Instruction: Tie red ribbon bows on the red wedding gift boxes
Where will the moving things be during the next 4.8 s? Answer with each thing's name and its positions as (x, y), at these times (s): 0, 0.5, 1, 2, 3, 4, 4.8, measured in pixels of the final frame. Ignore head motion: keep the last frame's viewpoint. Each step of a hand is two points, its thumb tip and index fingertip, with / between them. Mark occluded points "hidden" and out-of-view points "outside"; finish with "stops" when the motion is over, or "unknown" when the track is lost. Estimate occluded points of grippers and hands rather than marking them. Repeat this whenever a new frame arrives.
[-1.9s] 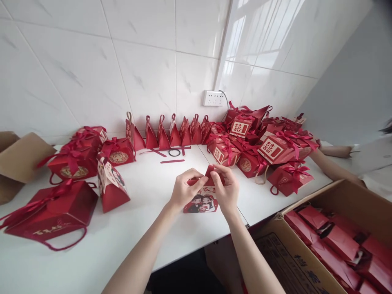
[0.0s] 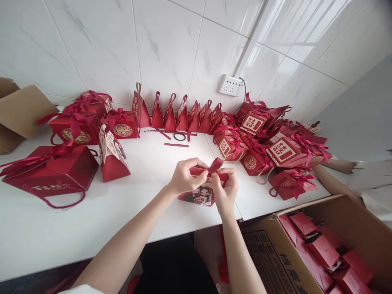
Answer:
red gift box with couple holding a bouquet: (200, 191) (200, 188) (199, 190) (199, 190) (206, 196) (208, 214) (205, 215)
left hand: (206, 171)/(208, 171) (204, 173)/(207, 173) (205, 172)/(208, 172) (205, 171)/(208, 172) (205, 164)/(211, 167) (205, 161)/(215, 171) (105, 150)/(102, 139)
right hand: (215, 172)/(217, 173) (214, 172)/(219, 171) (215, 172)/(218, 173) (215, 172)/(218, 172) (220, 182)/(210, 183) (214, 193)/(214, 203) (209, 194)/(206, 204)

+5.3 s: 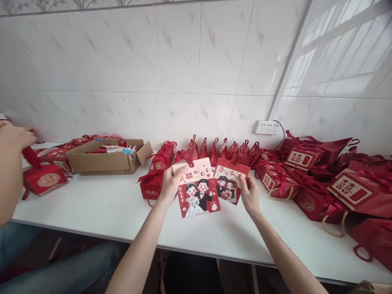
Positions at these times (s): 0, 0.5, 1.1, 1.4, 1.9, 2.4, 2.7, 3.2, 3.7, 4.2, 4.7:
red gift box with couple holding a bouquet: (230, 182) hidden hidden hidden (255, 165) hidden hidden hidden hidden hidden hidden
cream-topped red gift box with bride and groom: (197, 189) (225, 176) (224, 183) (229, 192) (228, 194) (231, 192) (234, 193) (233, 189) (233, 189) (228, 187) (231, 192)
left hand: (189, 166)/(188, 166) (229, 149)/(226, 153) (230, 151)/(228, 158) (235, 152)/(227, 162) (229, 151)/(225, 161) (230, 150)/(225, 160) (232, 151)/(228, 162) (234, 152)/(230, 162) stops
right hand: (239, 176)/(238, 179) (239, 171)/(240, 167) (233, 151)/(235, 156) (234, 154)/(235, 160) (238, 161)/(233, 160) (237, 160)/(236, 154) (238, 157)/(235, 159) (234, 158)/(237, 161) (235, 158)/(237, 163) (235, 157)/(236, 163) (234, 159)/(240, 165)

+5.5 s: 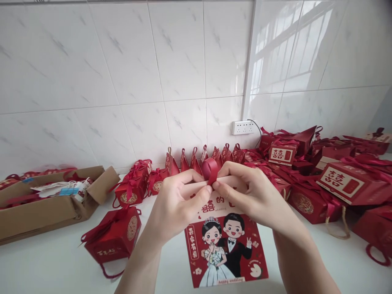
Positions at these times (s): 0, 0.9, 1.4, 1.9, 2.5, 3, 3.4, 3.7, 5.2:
cream-topped red gift box with bride and groom: (225, 234) (236, 240) (233, 241) (234, 241) (232, 237) (244, 239) (232, 235) (227, 232) hidden
left hand: (211, 185)/(203, 197) (228, 196)/(225, 208) (231, 193)/(227, 196) (231, 194)/(230, 200) (234, 196)/(226, 201) (237, 198)/(225, 210) (222, 184)/(219, 194) (215, 179)/(213, 190) unknown
right hand: (217, 185)/(224, 192) (220, 171)/(218, 176) (220, 170)/(217, 175) (220, 169)/(217, 172) (220, 170)/(216, 173) (225, 168)/(220, 174) (223, 168)/(217, 169) (223, 182)/(219, 185) unknown

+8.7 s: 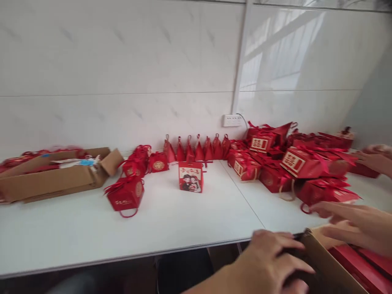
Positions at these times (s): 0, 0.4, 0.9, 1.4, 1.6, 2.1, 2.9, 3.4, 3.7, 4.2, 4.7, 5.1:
red gift box with couple holding a bouquet: (190, 177) (190, 177) (187, 186) (191, 190) (190, 190) (190, 191) (191, 192) (190, 191) (191, 191) (191, 191) (191, 188) (193, 197)
left hand: (307, 288)/(311, 272) (177, 173)/(173, 166) (185, 171)/(183, 170) (188, 174)/(188, 178) (188, 175)/(188, 173) (188, 174)/(187, 175) (189, 176)/(188, 176) (188, 176)/(188, 176) (188, 175)/(188, 177) (188, 175)/(187, 179) (185, 173)/(184, 177) (176, 166)/(185, 171)

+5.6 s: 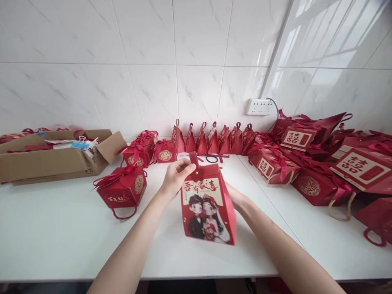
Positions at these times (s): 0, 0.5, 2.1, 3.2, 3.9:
red gift box with couple holding a bouquet: (207, 204) (206, 196) (259, 228) hidden hidden
left hand: (196, 165)/(193, 171) (205, 172)/(203, 174) unknown
right hand: (211, 173)/(209, 181) (207, 174)/(214, 180) (262, 266)/(273, 242) unknown

